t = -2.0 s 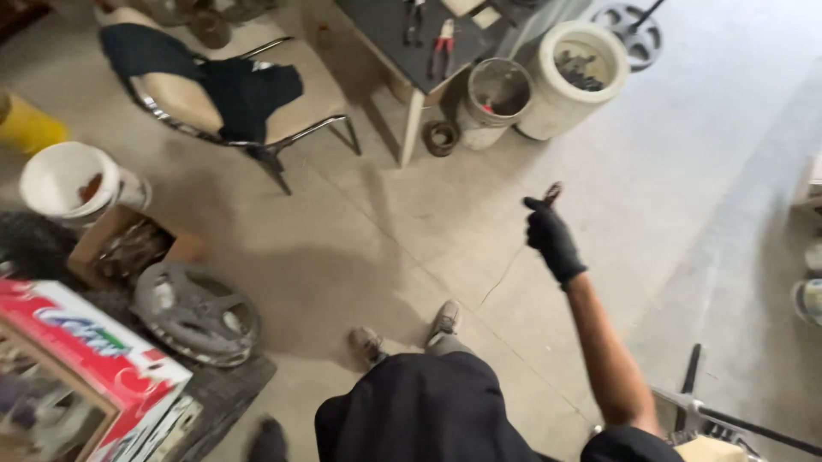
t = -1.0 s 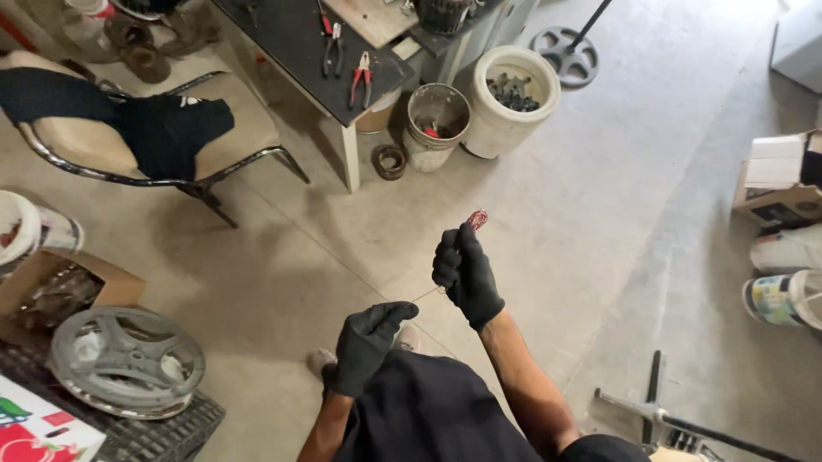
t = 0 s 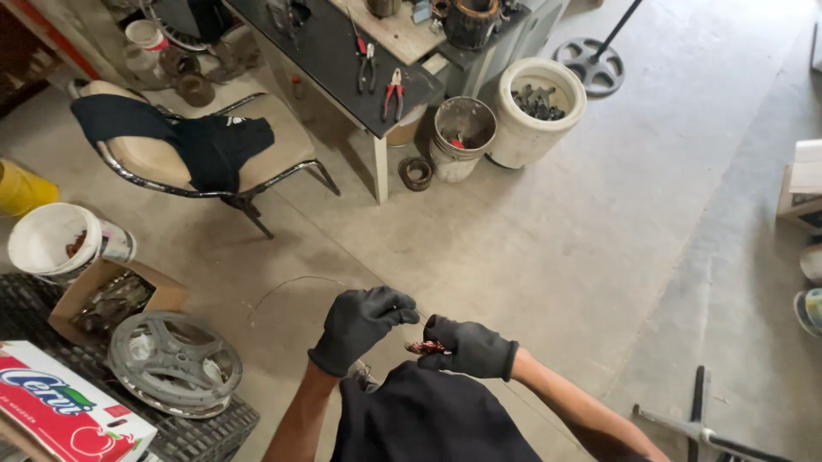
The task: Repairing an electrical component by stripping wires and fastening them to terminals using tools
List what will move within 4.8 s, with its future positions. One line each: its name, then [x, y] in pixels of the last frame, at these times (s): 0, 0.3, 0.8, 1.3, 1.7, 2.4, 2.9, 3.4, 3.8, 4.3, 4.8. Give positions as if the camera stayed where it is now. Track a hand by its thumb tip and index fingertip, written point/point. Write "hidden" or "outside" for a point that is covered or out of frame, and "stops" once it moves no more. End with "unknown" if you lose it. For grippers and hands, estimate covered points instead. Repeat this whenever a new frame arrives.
copper wire bundle: [429, 346] [438, 311] [469, 249] [413, 324] [463, 268] [409, 327] [444, 298] [497, 227] [427, 327] [468, 248] [425, 331]
left hand: [416, 310]/[412, 305] [406, 296]/[407, 291] [435, 309]/[437, 297] [399, 317]/[398, 308] [414, 299]/[414, 291] [399, 312]/[396, 305] [395, 298]/[405, 292] [411, 334]/[429, 332] [391, 314]/[404, 312] [409, 318]/[420, 318] [400, 323]/[402, 325]
right hand: [424, 364]/[424, 338] [423, 326]/[425, 314] [478, 238]/[454, 240] [408, 353]/[397, 314] [444, 264]/[437, 257] [413, 337]/[400, 304] [423, 321]/[425, 309] [476, 251]/[494, 232] [422, 344]/[427, 333] [442, 266]/[436, 263] [412, 342]/[421, 325]

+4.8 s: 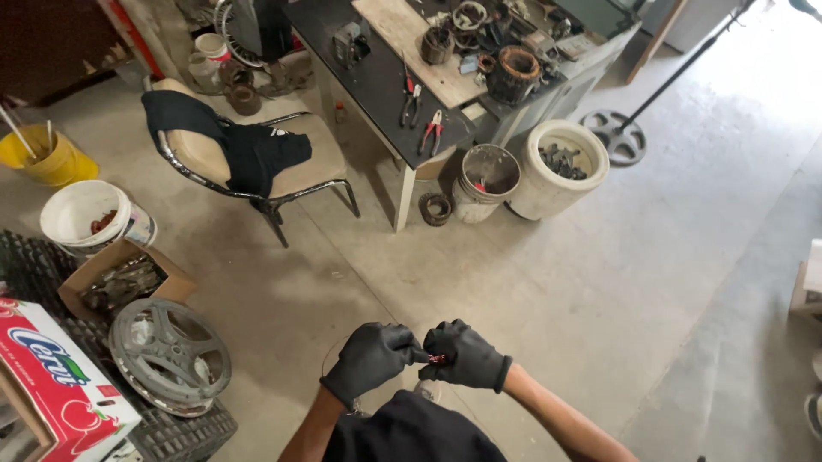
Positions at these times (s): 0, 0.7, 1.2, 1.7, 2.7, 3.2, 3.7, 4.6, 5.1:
copper wire bundle: [435, 358] [437, 321] [431, 355] [432, 326] [426, 332] [497, 293] [486, 383] outside outside
left hand: [413, 346]/[414, 348] [398, 338]/[413, 337] [419, 338]/[418, 337] [411, 318]/[417, 317] [403, 332]/[429, 331] [439, 357]/[458, 361] [410, 425]/[438, 413] outside outside
right hand: [421, 367]/[432, 352] [429, 356]/[426, 309] [431, 367]/[426, 348] [445, 349]/[433, 318] [448, 347]/[441, 332] [522, 307]/[502, 315] [522, 378]/[492, 367] outside outside

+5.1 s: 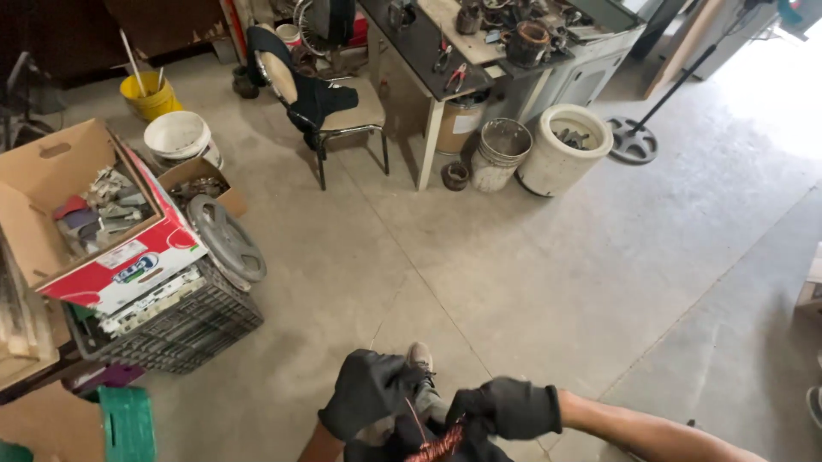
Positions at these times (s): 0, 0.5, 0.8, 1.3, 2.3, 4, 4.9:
copper wire bundle: [437, 445] [481, 308] [434, 402] [408, 336] [438, 343] [418, 105] [415, 43]
right hand: [489, 407]/[459, 406] [505, 315]/[506, 309] [485, 379]/[465, 373] [450, 344]/[433, 337] [486, 311]/[462, 311] [451, 104]/[440, 101] [443, 25]/[436, 32]

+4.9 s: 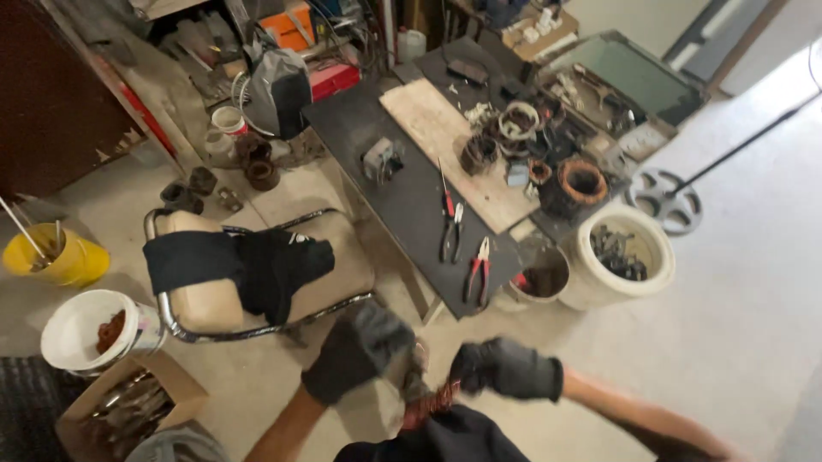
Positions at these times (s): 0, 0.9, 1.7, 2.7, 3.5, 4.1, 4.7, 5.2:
copper wire bundle: [430, 404] [386, 159] [378, 146] [460, 170] [425, 298] [498, 172] [456, 272] [464, 198]
left hand: [410, 344]/[403, 351] [393, 163]/[377, 178] [371, 171]/[387, 159] [427, 214]/[421, 220] [418, 255]/[424, 244] [446, 261]/[455, 258] [486, 209]/[474, 214] [451, 226]/[441, 228]
right hand: [475, 348]/[462, 354] [426, 182]/[417, 166] [401, 153]/[400, 157] [483, 184]/[442, 160] [470, 259]/[463, 265] [532, 196]/[529, 192] [508, 269]/[491, 267] [502, 232]/[510, 235]

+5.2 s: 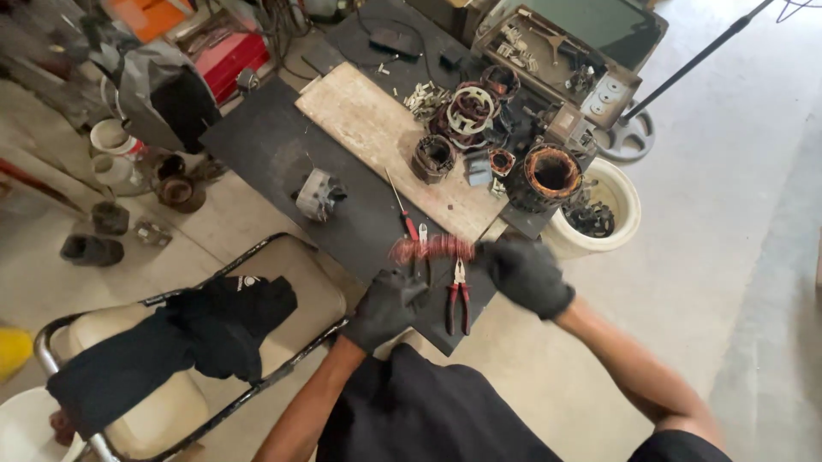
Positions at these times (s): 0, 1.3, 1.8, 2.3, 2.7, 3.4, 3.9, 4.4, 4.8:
copper wire bundle: [434, 248] [349, 199] [369, 209] [389, 205] [403, 202] [389, 201] [364, 161] [367, 176] [369, 186]
left hand: [427, 289]/[416, 290] [373, 242]/[373, 231] [375, 230]/[379, 222] [378, 232]/[368, 234] [376, 211]/[371, 200] [283, 202]/[283, 202] [292, 172]/[295, 180] [316, 172]/[315, 183] [320, 183]/[317, 196]
right hand: [486, 282]/[494, 282] [381, 240]/[386, 243] [391, 225]/[393, 228] [373, 210]/[376, 216] [394, 210]/[390, 215] [388, 203]/[388, 219] [349, 204]/[360, 198] [349, 223]/[355, 221] [343, 227]/[343, 222]

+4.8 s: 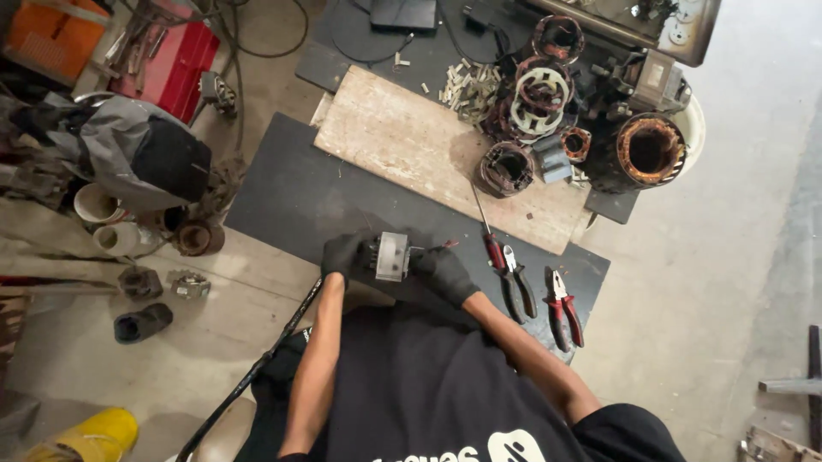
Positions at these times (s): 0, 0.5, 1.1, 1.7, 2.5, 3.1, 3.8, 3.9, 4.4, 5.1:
copper wire bundle: [447, 252] [455, 287] [467, 282] stops
left hand: [370, 235]/[367, 243] [378, 251]/[379, 244] [370, 240]/[373, 232] [377, 248]/[381, 247] [365, 236]/[361, 236] [371, 238]/[365, 238] [374, 249]/[373, 240] [375, 249]/[375, 240] [374, 249]/[373, 250] [378, 228]/[370, 233]
right hand: [409, 273]/[407, 266] [425, 259]/[438, 253] [408, 251]/[406, 235] [406, 252]/[407, 238] [418, 258]/[419, 257] [405, 259]/[407, 256] [411, 250]/[409, 230] [408, 248]/[406, 230] [410, 248]/[409, 237] [411, 257]/[413, 255]

